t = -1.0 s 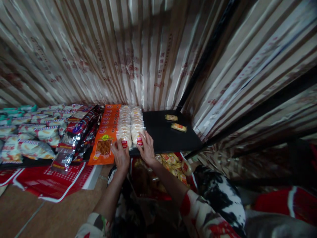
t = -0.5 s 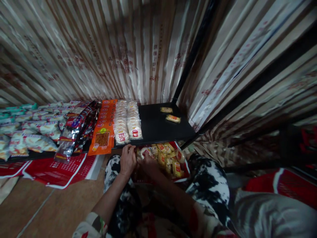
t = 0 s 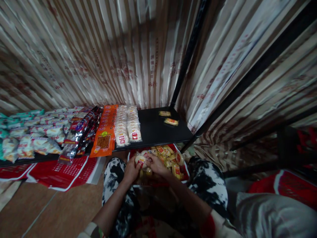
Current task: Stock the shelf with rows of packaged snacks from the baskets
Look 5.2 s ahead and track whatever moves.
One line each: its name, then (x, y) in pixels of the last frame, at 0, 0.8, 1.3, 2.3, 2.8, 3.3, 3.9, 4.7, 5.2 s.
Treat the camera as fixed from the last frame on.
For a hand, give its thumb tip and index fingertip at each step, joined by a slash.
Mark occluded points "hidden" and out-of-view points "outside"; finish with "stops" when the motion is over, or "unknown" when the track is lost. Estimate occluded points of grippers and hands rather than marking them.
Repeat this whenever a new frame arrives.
round white rice cracker packet: (141, 159) (135, 137) (135, 134) (135, 135) (135, 135) (135, 135) hidden hidden hidden
round white rice cracker packet: hidden hidden hidden (146, 157) (146, 154) (144, 157) (136, 138) (133, 136) (133, 137)
left hand: (138, 163)/(137, 157) (130, 141)/(124, 134) (131, 141)/(123, 134) (140, 153)/(141, 147) (143, 156)/(143, 151) (141, 159)/(141, 156) (129, 142)/(123, 135) (130, 141)/(123, 136) (130, 147)/(130, 142)

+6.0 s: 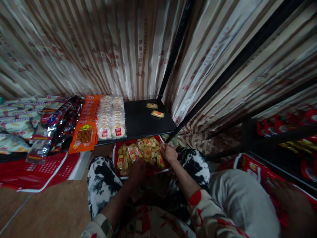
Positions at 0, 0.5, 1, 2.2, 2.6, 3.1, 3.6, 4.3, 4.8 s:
round white rice cracker packet: hidden (156, 142) (139, 146) (118, 138) (103, 133) stops
left hand: (143, 163)/(147, 163) (145, 156)/(143, 150) (135, 149)/(132, 147) (115, 144)/(110, 135) (107, 137)/(95, 129) (107, 137)/(97, 129) (108, 134)/(97, 126) (106, 133)/(96, 127) (104, 133)/(96, 128)
right hand: (163, 148)/(164, 146) (159, 142)/(159, 139) (142, 145)/(142, 143) (119, 137)/(123, 137) (109, 134)/(108, 132) (114, 137)/(111, 130) (118, 132)/(121, 122) stops

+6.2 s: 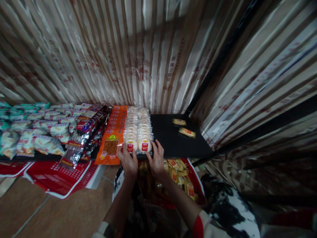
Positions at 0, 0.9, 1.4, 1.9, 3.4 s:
small yellow snack packet: hidden hidden hidden (178, 173) (162, 122)
left hand: (133, 150)/(126, 143) (148, 169)/(152, 168) (161, 183)/(164, 183) (172, 176)/(168, 169) (167, 122)/(167, 122)
right hand: (147, 151)/(151, 141) (177, 167)/(176, 162) (176, 167)/(176, 160) (187, 183)/(181, 169) (167, 127)/(165, 126)

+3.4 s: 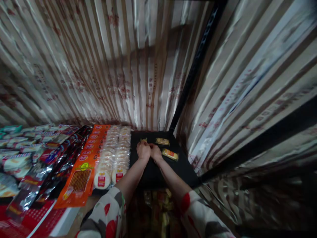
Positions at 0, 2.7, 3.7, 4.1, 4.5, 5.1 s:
small yellow snack packet: (143, 141) (133, 130) stops
small yellow snack packet: (170, 155) (153, 157) (140, 129) stops
small yellow snack packet: (162, 141) (162, 141) (162, 141) (162, 141) (160, 144) (156, 149)
left hand: (145, 143)/(146, 142) (148, 150)/(152, 149) (140, 133)/(140, 133) (140, 133)/(140, 133) (146, 136)/(145, 131) (155, 150)/(152, 144)
right hand: (148, 148)/(146, 147) (152, 158)/(153, 152) (141, 131)/(142, 130) (140, 133)/(141, 130) (158, 135)/(159, 132) (157, 149)/(158, 145)

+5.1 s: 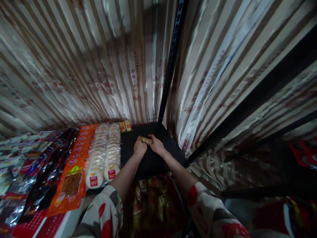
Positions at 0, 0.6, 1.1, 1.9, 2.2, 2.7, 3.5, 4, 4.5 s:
small yellow snack packet: (146, 140) (141, 136) (137, 124) (133, 123) stops
small yellow snack packet: hidden hidden hidden hidden hidden hidden hidden (159, 183) (152, 174)
left hand: (145, 142)/(142, 137) (140, 139)/(140, 135) (137, 128)/(139, 128) (133, 129)/(134, 127) (137, 132)/(137, 133) (150, 165)/(152, 160) (154, 185)/(155, 180) (157, 189)/(158, 186) (152, 182)/(151, 180)
right hand: (147, 141)/(148, 137) (142, 141)/(141, 139) (139, 127)/(140, 126) (134, 126)/(135, 127) (139, 132)/(138, 129) (151, 162)/(147, 158) (159, 183)/(160, 177) (161, 187)/(161, 178) (154, 175)/(157, 170)

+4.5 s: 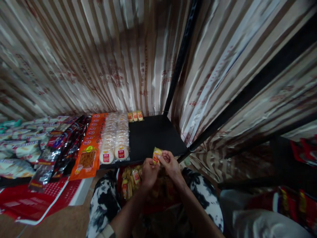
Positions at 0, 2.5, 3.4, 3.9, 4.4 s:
small yellow snack packet: (157, 156) (131, 121) stops
left hand: (156, 163)/(155, 162) (143, 134)/(141, 132) (148, 171)/(150, 171) (147, 167)/(149, 165) (150, 178)/(147, 172)
right hand: (159, 156)/(161, 153) (140, 133)/(137, 129) (151, 169)/(147, 166) (149, 166)/(146, 164) (153, 173)/(147, 171)

